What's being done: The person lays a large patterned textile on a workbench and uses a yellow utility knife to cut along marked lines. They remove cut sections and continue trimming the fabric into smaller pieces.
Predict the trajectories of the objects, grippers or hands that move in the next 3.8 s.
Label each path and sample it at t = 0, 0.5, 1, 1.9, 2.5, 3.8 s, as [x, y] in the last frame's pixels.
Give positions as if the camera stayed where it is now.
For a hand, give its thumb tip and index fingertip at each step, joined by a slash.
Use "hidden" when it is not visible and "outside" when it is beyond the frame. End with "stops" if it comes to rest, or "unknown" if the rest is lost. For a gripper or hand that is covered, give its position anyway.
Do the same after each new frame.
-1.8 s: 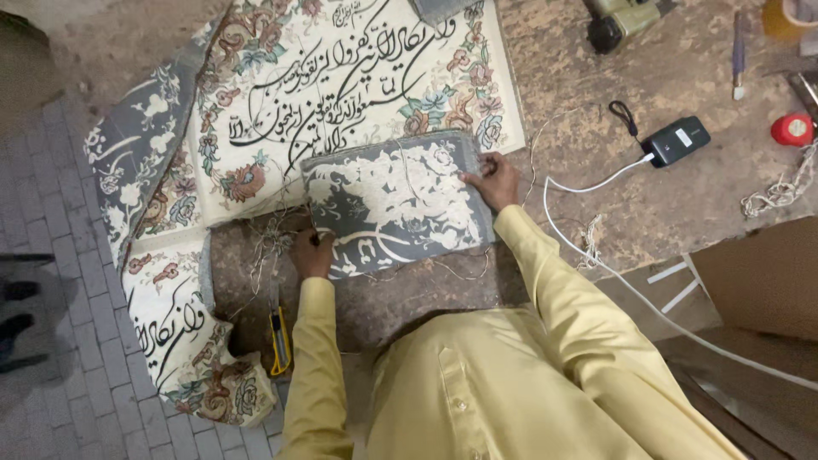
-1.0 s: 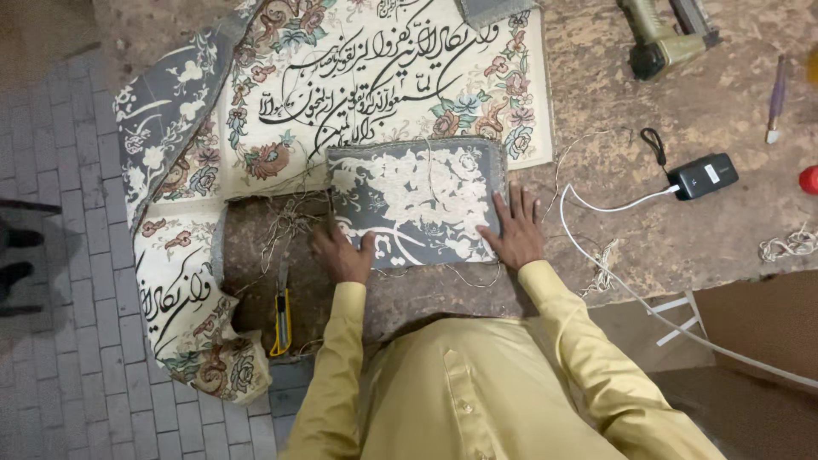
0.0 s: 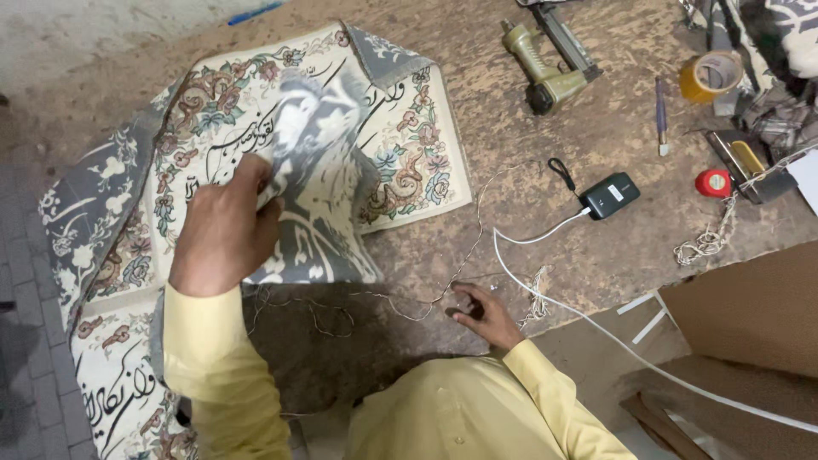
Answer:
small folded gray and white fabric piece: [313, 179] [479, 45] outside hidden hidden hidden
large floral calligraphy textile: [217, 147] [217, 147] [217, 147] [217, 147] [157, 241] [194, 299]
yellow utility knife: hidden hidden hidden [229, 381] [165, 401] [312, 340]
right hand: [456, 318]/[456, 287] [460, 311]/[463, 294] [458, 315]/[461, 296] [406, 291]/[403, 275] [296, 242]/[284, 220] [386, 122]/[413, 86]

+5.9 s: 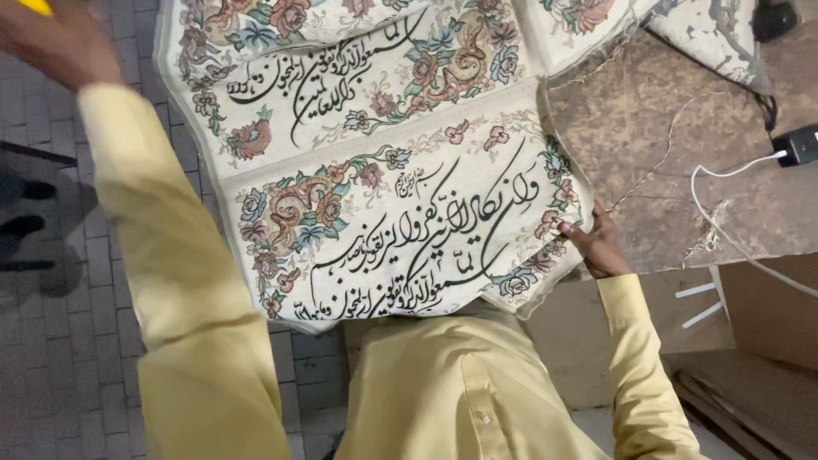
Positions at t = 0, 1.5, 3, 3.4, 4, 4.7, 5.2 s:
large floral calligraphy textile: [390, 160] [414, 171] [424, 154] stops
yellow utility knife: [35, 6] [246, 307] [461, 196] [523, 157] [548, 155] [532, 154] [493, 161]
left hand: outside [276, 303]/[235, 312] [458, 208]/[461, 182] [499, 182]/[523, 152] [536, 158]/[543, 150] [517, 159]/[525, 153] [472, 177]/[490, 157]
right hand: [563, 226]/[575, 195] [571, 333]/[582, 330] [547, 151]/[545, 129] [550, 161]/[547, 135] stops

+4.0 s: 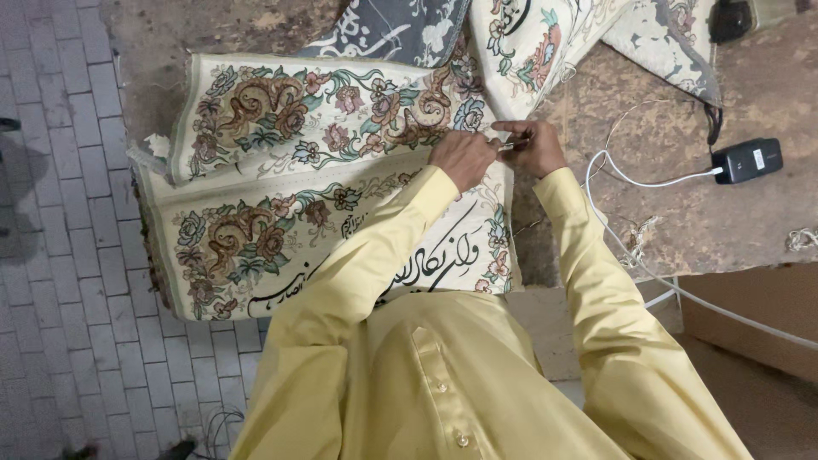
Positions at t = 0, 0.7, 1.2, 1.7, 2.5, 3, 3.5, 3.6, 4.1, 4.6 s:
large floral calligraphy textile: [377, 141] [373, 138] [371, 140] [367, 142] [371, 136] [361, 136] [361, 138] [360, 136] [358, 129] [357, 139]
yellow utility knife: [493, 149] [480, 146] [437, 154] [399, 166] [435, 148] [359, 160] [386, 164] [391, 156] [380, 151] [317, 181]
left hand: [481, 153]/[490, 143] [464, 152]/[474, 144] [414, 171]/[434, 150] [381, 182]/[402, 156] [423, 157]/[428, 150] [342, 183]/[357, 155] [366, 180]/[384, 156] [369, 178]/[390, 149] [368, 162]/[374, 148] [302, 204]/[316, 173]
right hand: [499, 157]/[495, 128] [500, 157]/[493, 125] [502, 159]/[493, 123] [443, 166]/[459, 126] [458, 158]/[448, 120] [442, 165]/[435, 115] [423, 157]/[403, 124] [422, 157]/[404, 123] [420, 154]/[401, 115] [380, 175]/[370, 123]

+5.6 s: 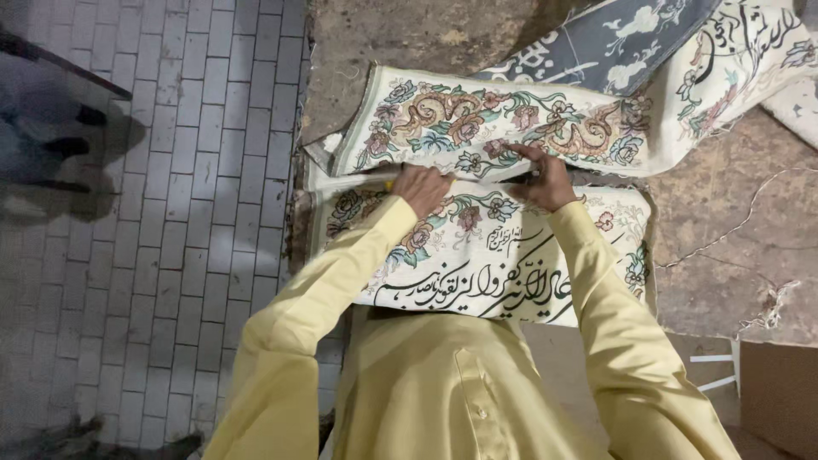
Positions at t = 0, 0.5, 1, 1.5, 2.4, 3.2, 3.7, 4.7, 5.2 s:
large floral calligraphy textile: [511, 172] [527, 176] [541, 177] [537, 167] [534, 179] [538, 176] [539, 173] stops
yellow utility knife: [415, 183] [400, 184] [381, 163] [317, 71] [346, 101] [480, 198] [481, 199] [452, 196] [439, 190]
left hand: [438, 181]/[450, 172] [395, 198]/[397, 168] [387, 191]/[371, 152] [332, 80]/[310, 67] [365, 109]/[341, 92] [459, 209]/[496, 192] [467, 209]/[491, 191] [465, 205]/[479, 187] [430, 196]/[457, 177]
right hand: [508, 190]/[508, 146] [542, 202]/[537, 153] [523, 215]/[551, 160] [519, 206]/[527, 164] [518, 194]/[528, 171] [514, 205]/[503, 178] [514, 204]/[505, 175] [516, 198]/[509, 163] [518, 196]/[513, 156]

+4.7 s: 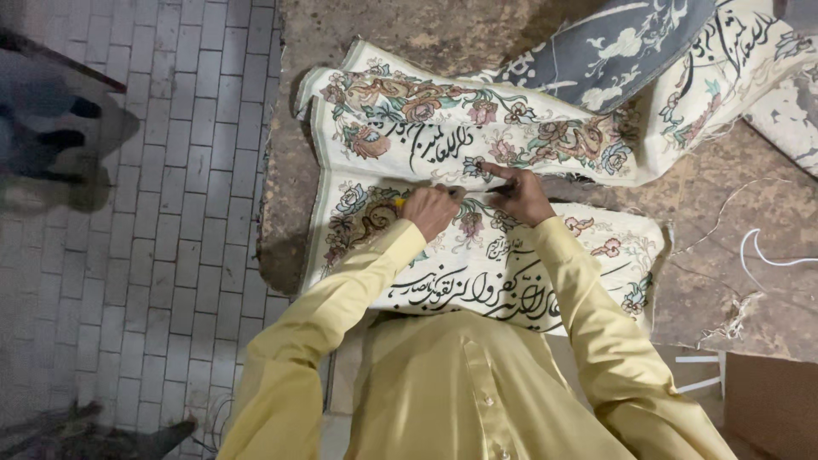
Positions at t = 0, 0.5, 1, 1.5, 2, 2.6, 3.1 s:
yellow utility knife: [428, 197] [412, 191] [384, 196] [393, 200] [376, 198] [376, 203] [395, 202]
left hand: [441, 206]/[455, 188] [404, 197]/[430, 179] [373, 208]/[387, 185] [379, 211]/[394, 188] [369, 211]/[377, 187] [368, 216]/[376, 190] [380, 221]/[408, 194]
right hand: [489, 201]/[483, 166] [491, 199]/[487, 159] [477, 168]/[488, 149] [444, 216]/[469, 178] [443, 206]/[462, 175] [435, 211]/[439, 182] [441, 201]/[431, 167]

